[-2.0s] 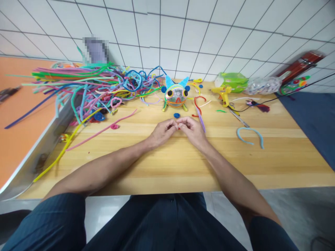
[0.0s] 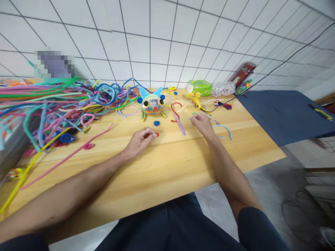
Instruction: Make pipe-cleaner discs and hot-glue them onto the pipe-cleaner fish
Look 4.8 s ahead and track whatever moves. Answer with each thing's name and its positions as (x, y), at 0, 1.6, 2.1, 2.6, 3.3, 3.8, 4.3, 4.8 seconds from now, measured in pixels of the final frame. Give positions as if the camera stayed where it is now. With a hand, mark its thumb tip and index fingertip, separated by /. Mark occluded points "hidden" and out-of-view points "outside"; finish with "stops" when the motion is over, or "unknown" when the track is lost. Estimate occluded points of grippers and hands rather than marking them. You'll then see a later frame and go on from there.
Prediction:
yellow hot glue gun: (195, 97) (185, 121) stops
right hand: (191, 117)/(192, 121) (179, 127)/(184, 127) (180, 129)/(181, 127) (182, 129)/(181, 126) (182, 130)/(182, 128) stops

